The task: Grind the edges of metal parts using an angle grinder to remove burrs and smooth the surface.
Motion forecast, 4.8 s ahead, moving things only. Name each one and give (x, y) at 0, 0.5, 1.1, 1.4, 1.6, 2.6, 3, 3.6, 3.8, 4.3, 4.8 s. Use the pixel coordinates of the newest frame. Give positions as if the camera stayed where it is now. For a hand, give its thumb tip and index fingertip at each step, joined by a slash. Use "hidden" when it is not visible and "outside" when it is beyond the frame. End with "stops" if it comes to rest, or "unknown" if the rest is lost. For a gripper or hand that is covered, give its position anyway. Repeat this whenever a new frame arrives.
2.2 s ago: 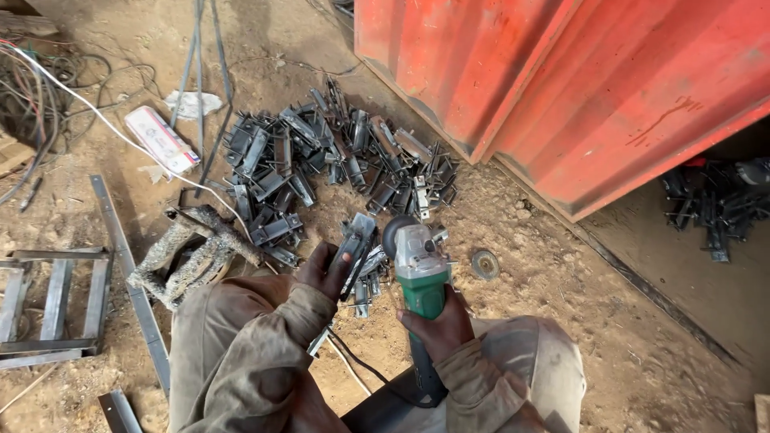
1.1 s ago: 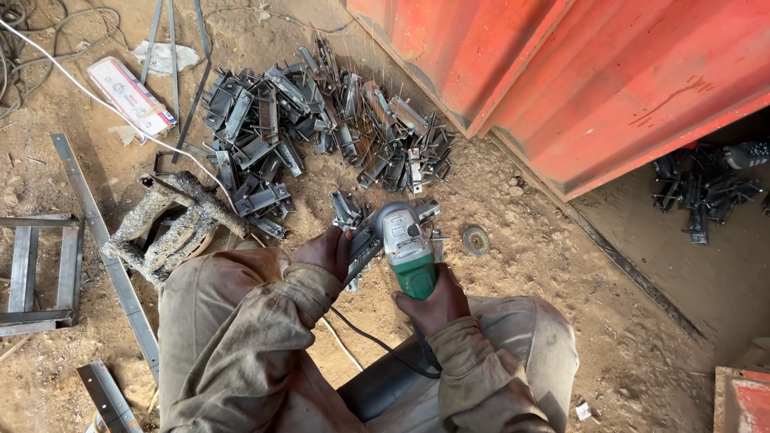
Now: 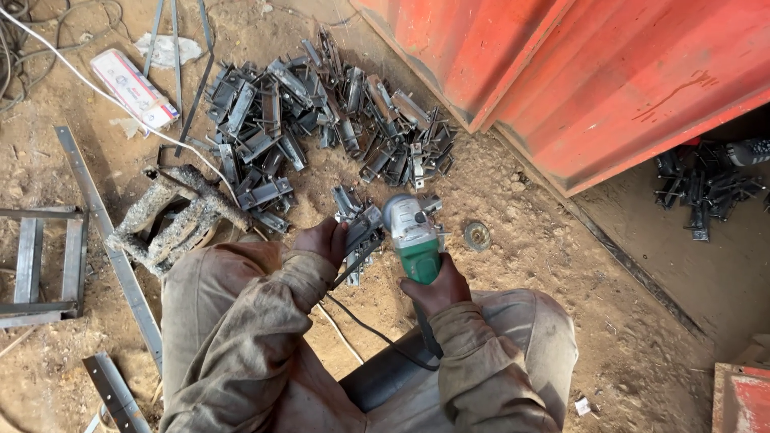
green angle grinder: (420, 262) (411, 276) (432, 261) (426, 264) (425, 269) (409, 285) (408, 280) (405, 284) stops
steel angle bracket with pins: (362, 236) (337, 210) (363, 236) (353, 222) (355, 217) (353, 232) (346, 234) (338, 231) stops
left hand: (347, 223)/(337, 237) (323, 194)/(331, 212) (346, 211)/(344, 242) (331, 205)/(337, 226) (342, 204)/(348, 215) (334, 193)/(360, 198) (332, 203)/(341, 209) (326, 203)/(339, 211) (321, 205)/(330, 214) stops
right hand: (399, 283)/(427, 261) (383, 288)/(395, 275) (403, 276)/(432, 259) (396, 277)/(421, 259) (400, 279)/(416, 263) (386, 294)/(394, 281) (388, 295)/(397, 283) (385, 298)/(392, 283) stops

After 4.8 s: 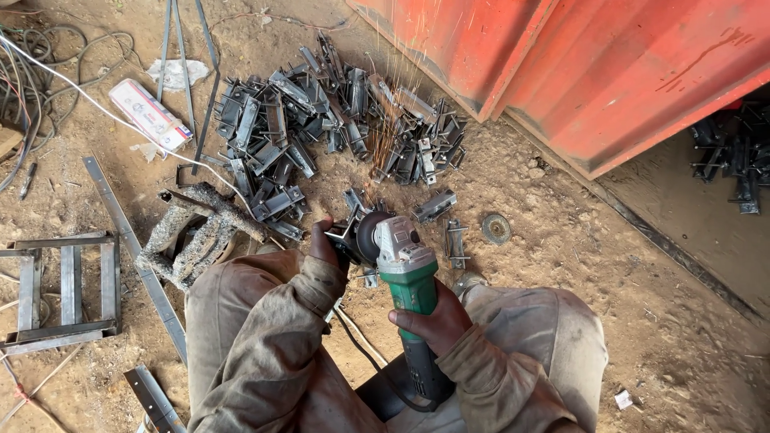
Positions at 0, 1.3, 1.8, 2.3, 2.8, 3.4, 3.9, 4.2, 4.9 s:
green angle grinder: (414, 297) (412, 300) (408, 304) (408, 301) (414, 298) (408, 301) (413, 301) (407, 306) (404, 309)
left hand: (329, 220)/(337, 228) (334, 221)/(343, 228) (328, 220)/(339, 226) (323, 216)/(339, 218) (333, 219)/(344, 226) (324, 213)/(339, 210) (318, 215)/(328, 213) (316, 217)/(327, 213) (324, 223)/(337, 215)
right hand: (392, 315)/(400, 293) (391, 316)/(398, 296) (387, 323)/(393, 298) (387, 321)/(394, 298) (393, 315)/(400, 296) (388, 318)/(397, 296) (393, 315)/(400, 304) (391, 322)/(393, 313) (388, 326)/(394, 317)

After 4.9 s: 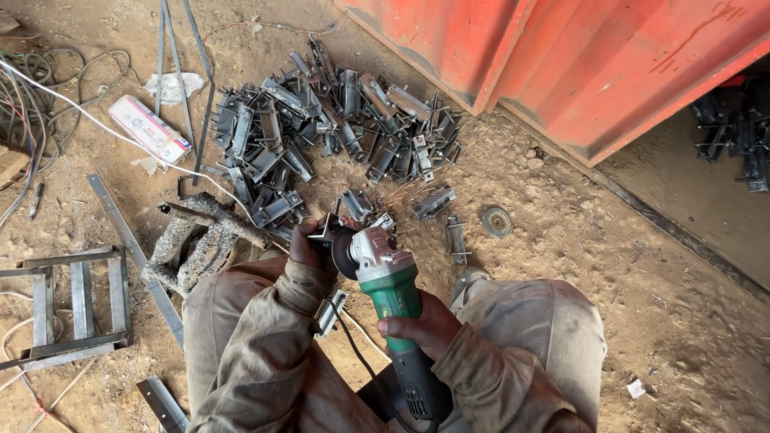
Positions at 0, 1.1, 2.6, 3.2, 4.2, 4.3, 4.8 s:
left hand: (317, 225)/(329, 216) (304, 217)/(328, 212) (311, 213)/(323, 222) (298, 212)/(316, 201) (298, 218)/(319, 217) (302, 220)/(322, 219) (318, 225)/(337, 223)
right hand: (380, 325)/(387, 315) (377, 322)/(386, 313) (385, 314)/(391, 296) (386, 310)/(394, 293) (380, 320)/(389, 308) stops

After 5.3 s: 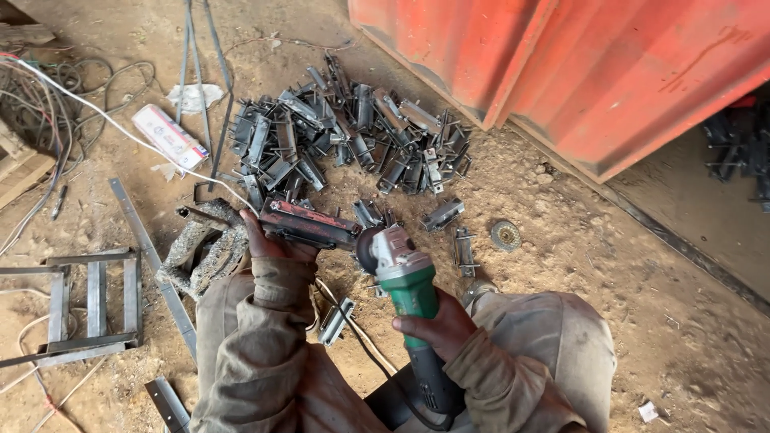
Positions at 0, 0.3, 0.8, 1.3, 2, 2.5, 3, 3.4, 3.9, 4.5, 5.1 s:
steel angle bracket with pins: (309, 225) (312, 224) (326, 231) (298, 229) (219, 393) (218, 363) (219, 431) (265, 301) (362, 261) (371, 269) (372, 270)
left hand: (245, 213)/(280, 202) (250, 210)/(280, 204) (289, 220)/(308, 217) (251, 228)/(296, 226) outside/(154, 402) (216, 371)/(206, 349) (257, 419)/(234, 432) (254, 280)/(256, 271) (345, 230)/(353, 240) (361, 238)/(368, 241) (360, 239)/(368, 242)
right hand: (395, 321)/(404, 309) (394, 322)/(402, 308) (392, 325)/(399, 312) (400, 314)/(407, 306) (404, 319)/(409, 307) (393, 326)/(411, 309) (389, 329)/(408, 306) (388, 328)/(407, 307) (396, 309)/(425, 290) (393, 312)/(421, 294) (398, 307)/(427, 289)

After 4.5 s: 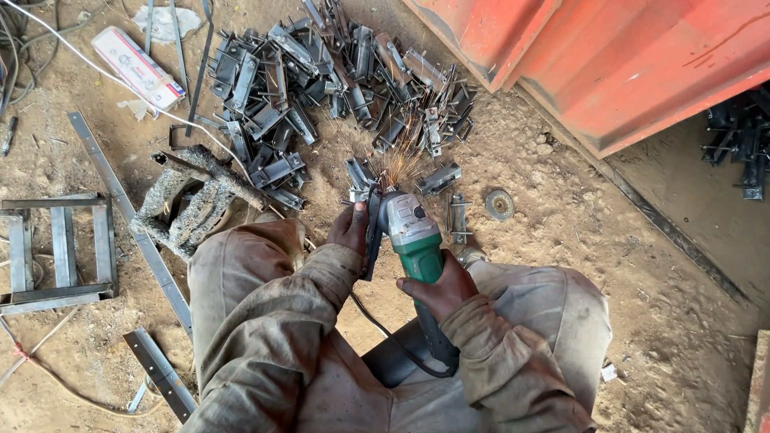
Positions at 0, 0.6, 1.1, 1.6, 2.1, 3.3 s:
green angle grinder: (422, 265) (426, 261) (424, 264) (438, 250) (431, 257) (430, 258)
steel angle bracket with pins: (369, 235) (371, 236) (372, 236) (376, 242) (380, 241) (386, 239)
left hand: (362, 202)/(367, 205) (361, 203)/(367, 206) (362, 205)/(368, 204) (368, 209)/(373, 211) (383, 221)/(383, 210) (379, 226)/(383, 212)
right hand: (396, 282)/(423, 264) (401, 277)/(429, 259) (400, 281)/(429, 260) (412, 264)/(441, 250) (408, 272)/(438, 255) (404, 273)/(433, 257)

